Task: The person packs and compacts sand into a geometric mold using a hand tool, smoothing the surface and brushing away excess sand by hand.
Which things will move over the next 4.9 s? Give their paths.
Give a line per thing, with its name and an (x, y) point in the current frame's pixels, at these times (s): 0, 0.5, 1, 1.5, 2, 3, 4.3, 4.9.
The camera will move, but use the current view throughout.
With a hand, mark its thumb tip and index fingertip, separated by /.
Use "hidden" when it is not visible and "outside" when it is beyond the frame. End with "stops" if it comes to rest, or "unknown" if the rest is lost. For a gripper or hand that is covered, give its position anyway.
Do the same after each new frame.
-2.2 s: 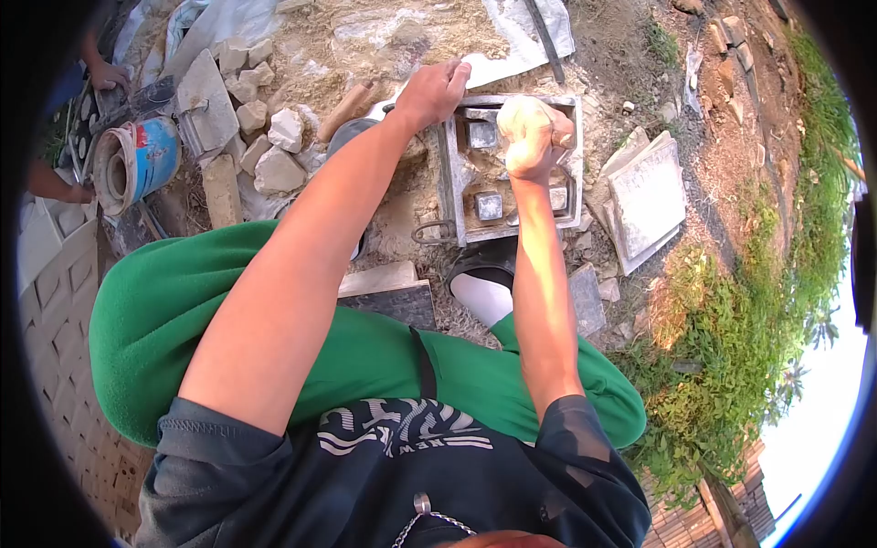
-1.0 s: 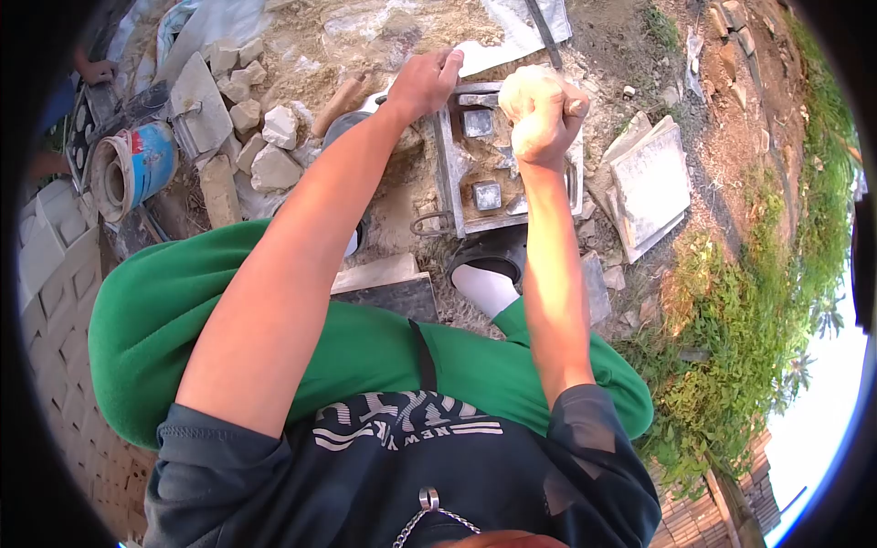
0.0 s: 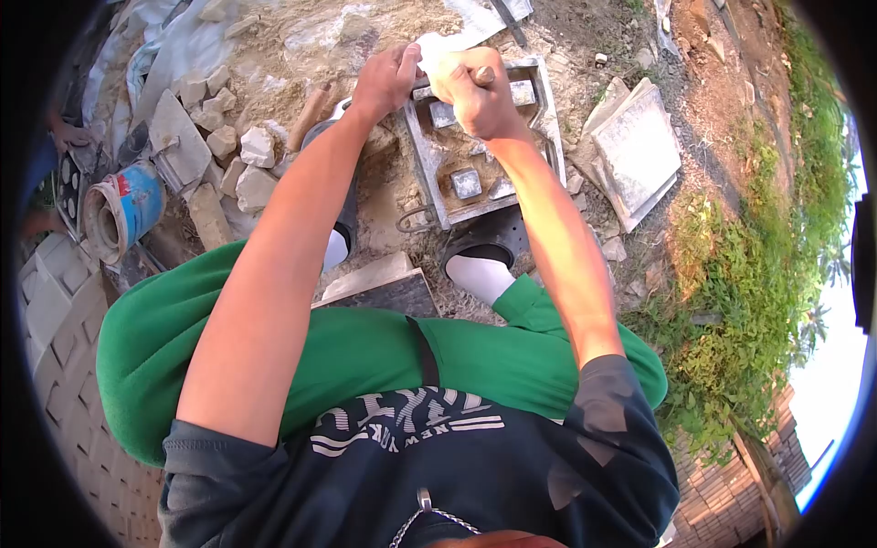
wooden-handled metal tamping tool: (463, 84) (461, 85) (519, 85) (529, 115) (517, 96) (522, 91) (476, 107) (487, 78)
left hand: (417, 47)/(414, 58) (416, 47)/(412, 58) (414, 48)/(412, 62) (467, 125)/(449, 72) (428, 103)/(418, 67) (424, 100)/(426, 73) stops
right hand: (435, 67)/(443, 92) (427, 71)/(439, 98) (560, 41)/(553, 93) (554, 84)/(536, 117) (523, 62)/(510, 98) (547, 45)/(540, 89) (473, 95)/(478, 117) (479, 41)/(489, 81)

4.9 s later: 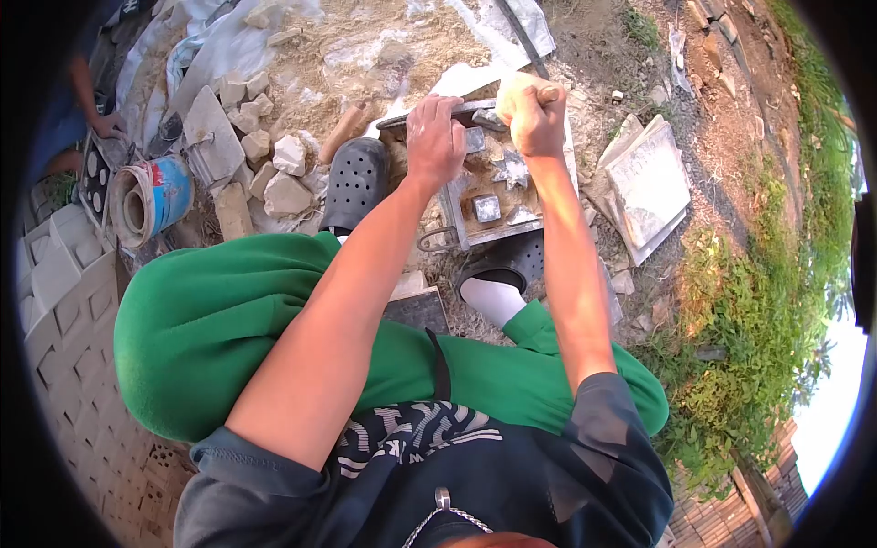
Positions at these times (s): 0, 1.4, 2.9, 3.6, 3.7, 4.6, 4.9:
wooden-handled metal tamping tool: (515, 110) (539, 120) (485, 100) (557, 123) (575, 143) (578, 161) (571, 164)
left hand: (456, 122)/(458, 99) (460, 122)/(462, 100) (489, 168)/(417, 105) (476, 138)/(424, 100) (466, 116)/(437, 94) (459, 113)/(450, 104) unknown
right hand: (510, 75)/(517, 112) (538, 89)/(532, 123) (464, 87)/(485, 117) (579, 93)/(582, 132) (616, 116)/(613, 158) (602, 137)/(589, 167) (615, 149)/(603, 177)

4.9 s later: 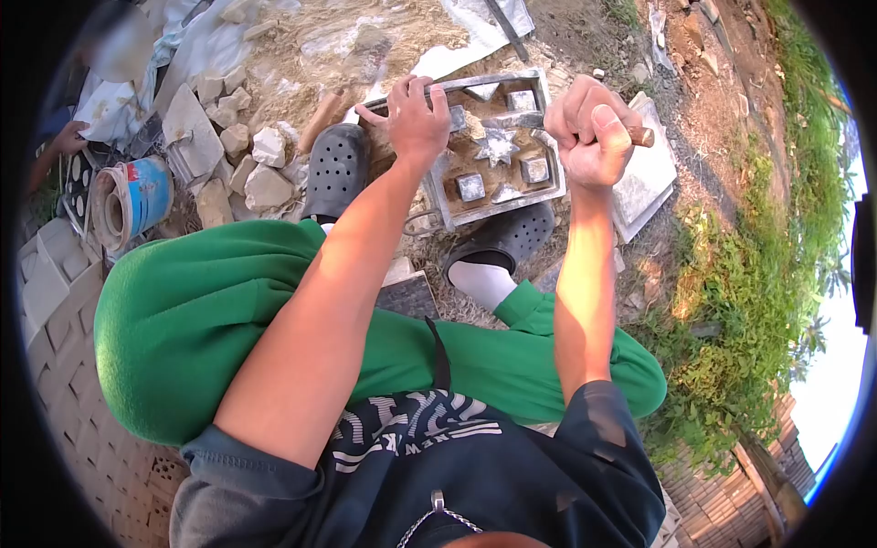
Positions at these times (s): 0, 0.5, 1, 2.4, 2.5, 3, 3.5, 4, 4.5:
wooden-handled metal tamping tool: (555, 126) (556, 119) (539, 114) (557, 112) (522, 106) (543, 103) (528, 113) (469, 95) (515, 111)
right hand: (600, 108)/(589, 139) (605, 76)/(591, 123) (532, 80)/(528, 120) (550, 83)/(541, 122) (506, 80)/(508, 115) (527, 82)/(534, 116) (507, 97)/(514, 122) (456, 85)/(453, 106) (504, 90)/(513, 120)

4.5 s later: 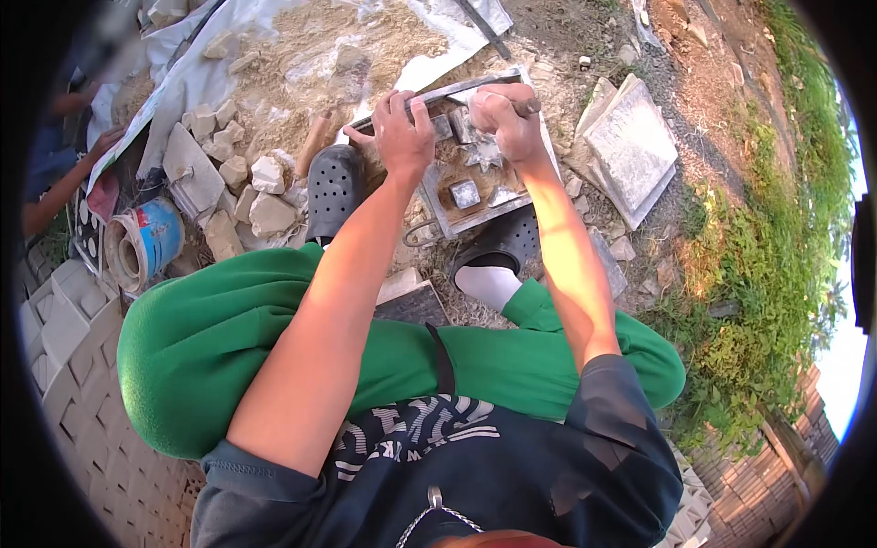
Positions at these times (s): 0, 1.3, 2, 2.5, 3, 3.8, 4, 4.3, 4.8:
wooden-handled metal tamping tool: (491, 116) (508, 111) (485, 101) (503, 88) (491, 102) (491, 116) (485, 109) (483, 107) (466, 96)
right hand: (477, 98)/(491, 126) (514, 76)/(522, 113) (483, 64)/(493, 100) (509, 46)/(511, 89) (486, 67)/(493, 98) (517, 103)/(519, 133) (488, 85)/(499, 116) (485, 84)/(490, 113) (456, 73)/(468, 98)

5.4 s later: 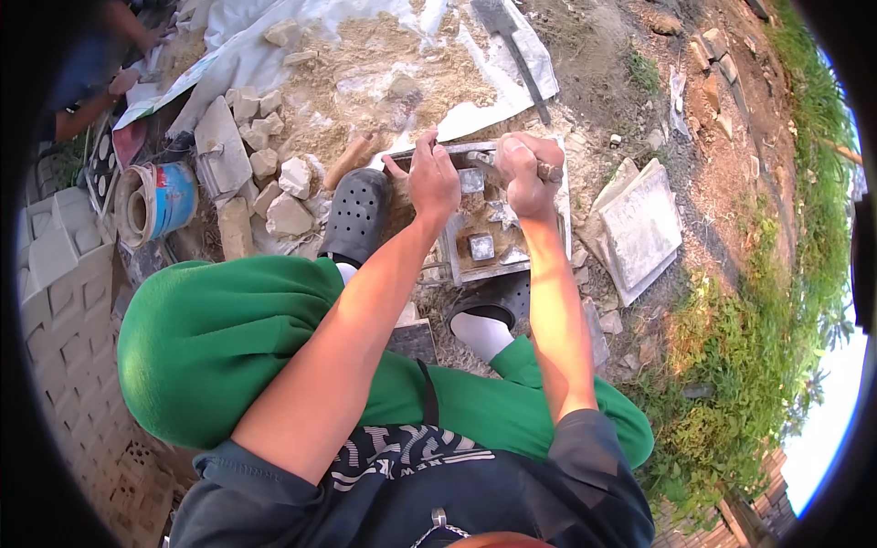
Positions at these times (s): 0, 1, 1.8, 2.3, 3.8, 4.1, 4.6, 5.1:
wooden-handled metal tamping tool: (515, 164) (486, 163) (532, 173) (537, 189) (527, 174) (531, 172) (534, 175) (548, 185)
left hand: (438, 143)/(434, 127) (488, 194)/(424, 152) (456, 163)/(428, 137) (457, 162)/(431, 137) unknown
right hand: (506, 143)/(507, 162) (499, 123)/(502, 161) (560, 140)/(549, 175) (542, 163)/(535, 187) (546, 148)/(530, 174) (550, 141)/(530, 164) (558, 140)/(538, 164) (571, 141)/(563, 177)

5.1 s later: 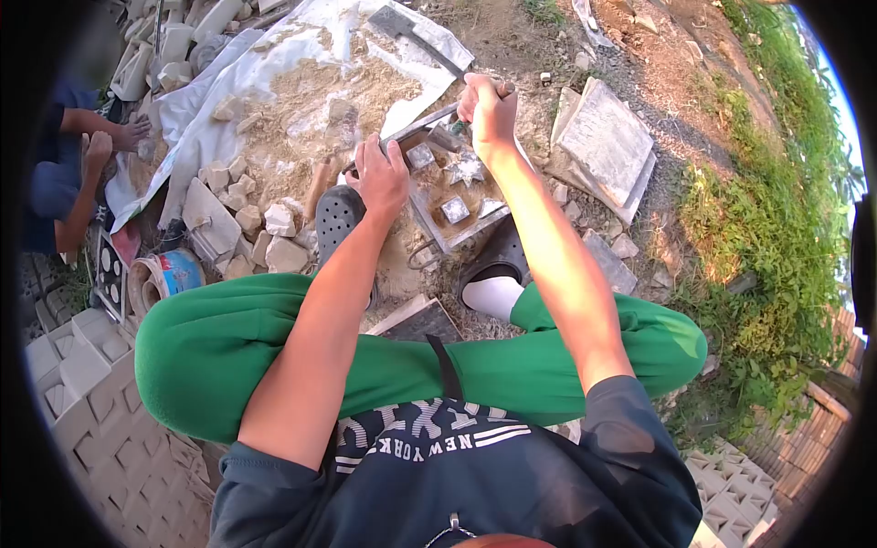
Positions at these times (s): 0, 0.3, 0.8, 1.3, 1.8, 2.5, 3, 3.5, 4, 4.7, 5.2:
wooden-handled metal tamping tool: (466, 118) (523, 159) (499, 160) (431, 166) (427, 163) (417, 167) (424, 166) (429, 171) (428, 175) (451, 172) (471, 176)
left hand: (392, 146)/(370, 137) (444, 174)/(435, 142) (428, 201)/(409, 138) (416, 215)/(417, 133) unknown
right hand: (467, 74)/(475, 105) (542, 112)/(539, 149) (501, 115)/(485, 147) (445, 128)/(446, 158) (435, 134)/(442, 161) (425, 145)/(441, 167) (439, 139)/(450, 167) (429, 150)/(440, 172) (427, 167)/(441, 181) (460, 142)/(454, 170) (482, 138)/(479, 169)

